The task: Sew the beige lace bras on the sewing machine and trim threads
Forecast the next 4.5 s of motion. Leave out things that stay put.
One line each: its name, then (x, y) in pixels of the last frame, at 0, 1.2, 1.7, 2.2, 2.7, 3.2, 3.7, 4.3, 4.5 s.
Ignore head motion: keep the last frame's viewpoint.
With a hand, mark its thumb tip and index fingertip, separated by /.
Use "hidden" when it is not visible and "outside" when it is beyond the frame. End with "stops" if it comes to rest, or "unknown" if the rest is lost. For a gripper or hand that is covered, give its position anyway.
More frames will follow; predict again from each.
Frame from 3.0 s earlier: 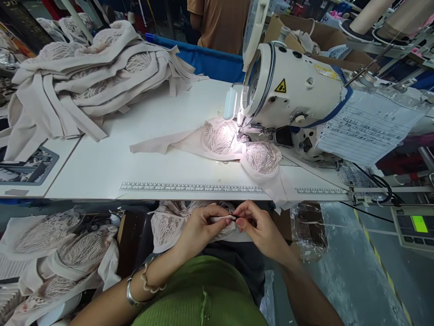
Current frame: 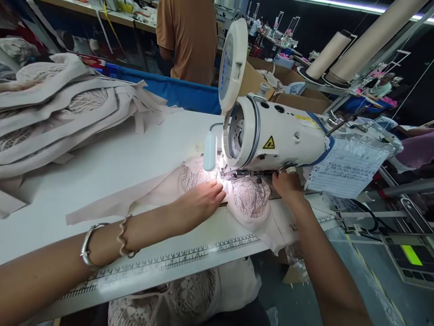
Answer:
beige lace bra: (224, 190) (224, 188) (225, 189) (223, 188) (222, 187) (218, 186) (220, 187) (216, 189) (212, 189)
left hand: (218, 202)/(216, 210) (220, 204)/(221, 203) (217, 202)/(222, 202) (210, 202)/(214, 205) (211, 196)/(222, 188) (203, 182)/(217, 185) (223, 200)/(219, 194) (207, 185)/(221, 181) (204, 179)/(218, 181)

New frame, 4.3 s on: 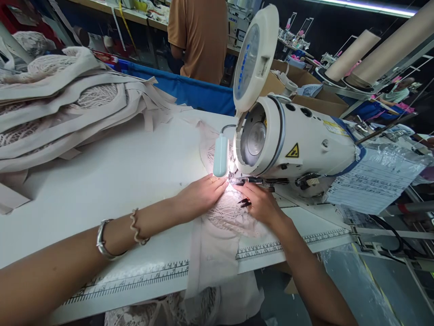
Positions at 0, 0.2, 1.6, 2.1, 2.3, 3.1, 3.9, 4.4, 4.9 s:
beige lace bra: (224, 195) (220, 195) (216, 187) (218, 187) (218, 186) (213, 176) (208, 172) (202, 163) (183, 162)
small thread snips: (245, 203) (243, 203) (247, 209) (247, 210) (246, 210) (249, 211) (249, 208) (248, 207) (250, 225)
left hand: (214, 189)/(228, 185) (211, 183)/(226, 185) (221, 189)/(220, 199) (214, 188)/(221, 199) (212, 189)/(225, 195) (224, 195)/(228, 200) (218, 187)/(230, 191) (217, 182)/(225, 187) (167, 157)/(159, 132)
right hand: (250, 196)/(233, 187) (246, 196)/(232, 187) (245, 195)/(231, 196) (242, 196)/(232, 198) (242, 196)/(230, 196) (242, 196)/(235, 202) (248, 195)/(232, 195) (253, 197)/(235, 196) (256, 217)/(236, 217)

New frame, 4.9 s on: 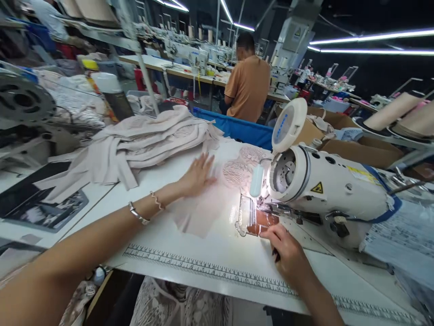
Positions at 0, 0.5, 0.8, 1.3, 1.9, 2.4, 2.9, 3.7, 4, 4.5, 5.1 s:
beige lace bra: (136, 125) (136, 125) (128, 122) (105, 117) (227, 257) (236, 261) (234, 280) (242, 268) (240, 259) (276, 268) (266, 262)
small thread snips: (275, 254) (274, 263) (278, 260) (281, 263) (258, 292) (262, 264) (253, 269) (261, 257) (243, 269) (290, 255) (270, 222)
left hand: (214, 175)/(212, 157) (130, 136)/(134, 128) (117, 114)/(127, 113) (106, 110)/(120, 111) (186, 183)/(197, 178) (233, 276)/(227, 284) unknown
right hand: (282, 247)/(262, 240) (278, 263)/(259, 248) (276, 257)/(262, 245) (277, 251)/(265, 244) (239, 286)/(232, 306) (250, 253)/(253, 265) (239, 259)/(246, 280) (246, 251)/(254, 269) (241, 270)/(241, 275) (283, 258)/(289, 270) (265, 219)/(268, 226)

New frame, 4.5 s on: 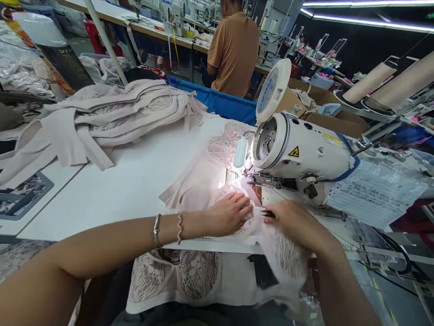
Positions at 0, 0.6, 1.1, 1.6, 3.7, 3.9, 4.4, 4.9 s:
beige lace bra: (256, 226) (248, 223) (249, 225) (249, 224) (241, 214) (242, 210) (242, 202) (244, 197)
small thread snips: (269, 215) (253, 192) (246, 196) (245, 198) (255, 209) (253, 205) (253, 199) (258, 198)
left hand: (246, 222)/(251, 209) (242, 203)/(243, 187) (244, 205)/(241, 195) (243, 206)/(243, 186) unknown
right hand: (263, 218)/(266, 227) (248, 190)/(251, 195) (249, 191)/(245, 191) (249, 195)/(242, 185) (260, 210)/(246, 189) (260, 208)/(245, 186) (257, 198)/(244, 185) (253, 197)/(252, 193)

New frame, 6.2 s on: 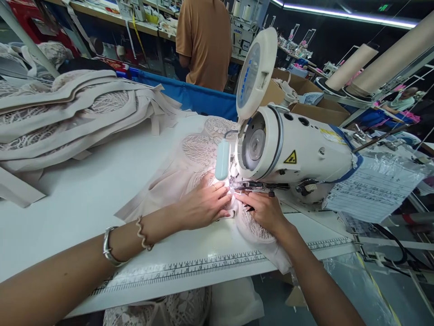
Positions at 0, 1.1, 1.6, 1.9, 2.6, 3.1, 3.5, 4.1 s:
beige lace bra: (198, 149) (149, 112) (134, 114) (132, 112) outside outside outside outside
small thread snips: (250, 208) (224, 234) (193, 165) (195, 170) (213, 258) outside outside outside
left hand: (231, 211)/(231, 201) (99, 70)/(140, 78) (70, 62)/(130, 73) (58, 58)/(122, 61) outside/(145, 274) outside outside outside
right hand: (254, 203)/(233, 195) (213, 227)/(205, 245) (199, 145)/(199, 159) (200, 150)/(198, 164) (194, 247)/(186, 254) outside outside outside

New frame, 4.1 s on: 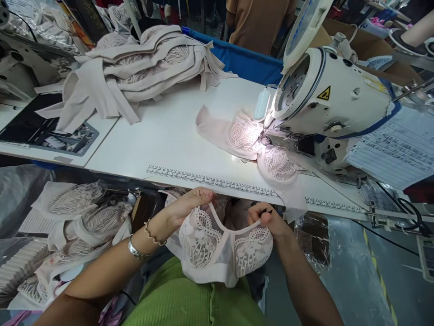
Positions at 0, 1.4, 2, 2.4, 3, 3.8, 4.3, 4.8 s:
beige lace bra: (227, 246) (235, 237) (233, 219) (234, 219) (240, 222) (244, 224) (249, 222) (246, 224)
small thread snips: (265, 213) (280, 244) (287, 229) (292, 223) (267, 229) (276, 221) (271, 216) (270, 220)
left hand: (217, 196)/(204, 209) (227, 208)/(223, 211) (211, 201)/(213, 204) (212, 204)/(210, 204) (245, 224)/(237, 233) (245, 222)/(233, 229) (244, 220)/(235, 231) (257, 227)/(247, 224)
right hand: (267, 216)/(263, 224) (264, 251)/(265, 259) (269, 217)/(276, 227) (274, 216)/(277, 224) (248, 226)/(254, 222) (259, 215)/(265, 224) (255, 211)/(256, 219) (253, 217)/(257, 224)

